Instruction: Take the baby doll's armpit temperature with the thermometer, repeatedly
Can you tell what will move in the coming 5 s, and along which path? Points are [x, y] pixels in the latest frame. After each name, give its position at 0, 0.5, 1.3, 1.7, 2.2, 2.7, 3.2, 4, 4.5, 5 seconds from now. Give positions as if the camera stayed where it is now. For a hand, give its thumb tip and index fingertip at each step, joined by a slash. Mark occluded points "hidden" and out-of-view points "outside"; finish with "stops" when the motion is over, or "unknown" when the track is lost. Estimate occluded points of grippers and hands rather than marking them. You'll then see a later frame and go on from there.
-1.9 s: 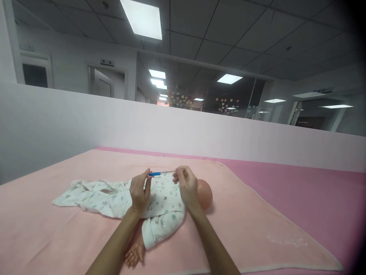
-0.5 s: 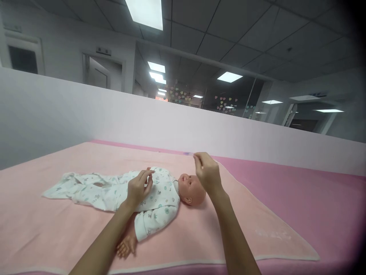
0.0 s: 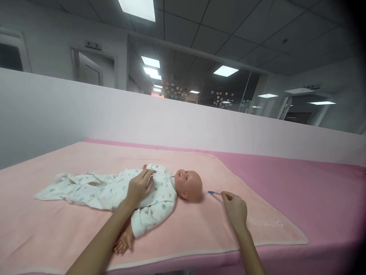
blue-tipped thermometer: [218, 194] [214, 201] stops
left hand: [151, 178]/[156, 173] [162, 174]/[163, 176] [164, 177]/[165, 181] [165, 177]/[167, 179] [163, 178]/[164, 181] [160, 178]/[163, 180] [163, 177]/[164, 180] stops
right hand: [225, 193]/[222, 195] [218, 201]/[216, 202] [167, 181]/[164, 180] [168, 181]/[165, 180] [167, 182]/[163, 180] [166, 182]/[160, 178] [169, 183]/[162, 178] [168, 180]/[163, 179] [168, 180]/[163, 180] [167, 179]/[164, 177]

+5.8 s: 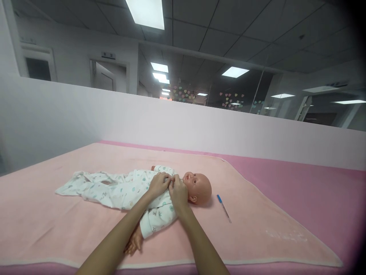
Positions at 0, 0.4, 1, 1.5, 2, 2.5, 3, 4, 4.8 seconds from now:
left hand: [171, 177]/[173, 180] [172, 177]/[175, 180] [158, 180]/[162, 181] [158, 178]/[158, 183] [158, 179]/[159, 182] [159, 179]/[159, 182] stops
right hand: [175, 182]/[172, 183] [175, 180]/[173, 180] [168, 186]/[162, 185] [163, 182]/[159, 182] [162, 184]/[158, 179] [163, 183]/[157, 180] stops

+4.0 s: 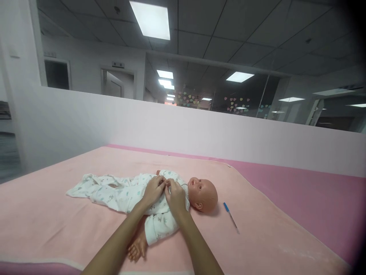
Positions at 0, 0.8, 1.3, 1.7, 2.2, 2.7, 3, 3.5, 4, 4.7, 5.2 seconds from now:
left hand: [165, 182]/[167, 186] [166, 182]/[167, 187] [162, 178]/[164, 182] [150, 180]/[153, 183] [154, 182]/[154, 190] [154, 182]/[155, 187] [154, 183]/[154, 189] [156, 181]/[156, 186] [160, 179]/[160, 186] stops
right hand: [169, 187]/[167, 184] [169, 186]/[165, 184] [171, 186]/[166, 183] [159, 192]/[155, 193] [159, 188]/[156, 189] [160, 189]/[155, 190] [160, 189]/[154, 189] [159, 188]/[155, 188] [160, 186]/[158, 183] stops

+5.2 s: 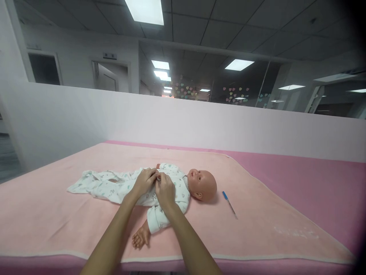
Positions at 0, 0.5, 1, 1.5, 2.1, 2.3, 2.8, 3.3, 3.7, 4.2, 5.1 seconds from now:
blue-tipped thermometer: [230, 205] [230, 205] [230, 205] [230, 205] [230, 205] [230, 205] [230, 205] [230, 205] [230, 205] [233, 205] [188, 155]
white patterned baby onesie: [140, 189] [139, 189] [139, 189] [140, 189] [140, 189] [140, 189] [140, 190] [141, 189] [141, 189] [143, 187] [147, 182]
left hand: [158, 173]/[158, 180] [157, 173]/[157, 179] [154, 174]/[156, 178] [155, 176]/[158, 179] [155, 175]/[157, 179] [155, 175]/[158, 178] [154, 174]/[156, 177] [149, 166]/[150, 172] [180, 167]/[179, 170] [177, 177]/[178, 177] [180, 163]/[175, 168]
right hand: [159, 180]/[157, 177] [158, 180]/[156, 177] [159, 179]/[156, 177] [159, 180]/[157, 179] [159, 178]/[157, 178] [158, 178]/[158, 176] [158, 177]/[157, 175] [178, 170]/[175, 169] [230, 194]/[230, 193] [237, 208]/[237, 212] [201, 153]/[200, 159]

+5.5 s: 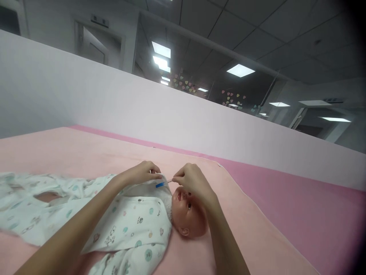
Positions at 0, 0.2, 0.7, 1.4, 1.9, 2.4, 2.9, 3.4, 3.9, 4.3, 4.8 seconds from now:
left hand: [163, 176]/[158, 183] [165, 176]/[157, 184] [165, 175]/[155, 184] [152, 180]/[154, 167] [150, 180]/[150, 174] [151, 180]/[147, 180] [153, 179]/[150, 177] stops
right hand: [178, 180]/[175, 185] [172, 180]/[172, 181] [172, 184]/[167, 183] [169, 187]/[165, 187] [167, 188]/[163, 188] [167, 189]/[163, 187] [204, 165]/[198, 171] [203, 178]/[194, 178] [201, 180]/[189, 181] [199, 182]/[185, 186] [199, 184]/[184, 189]

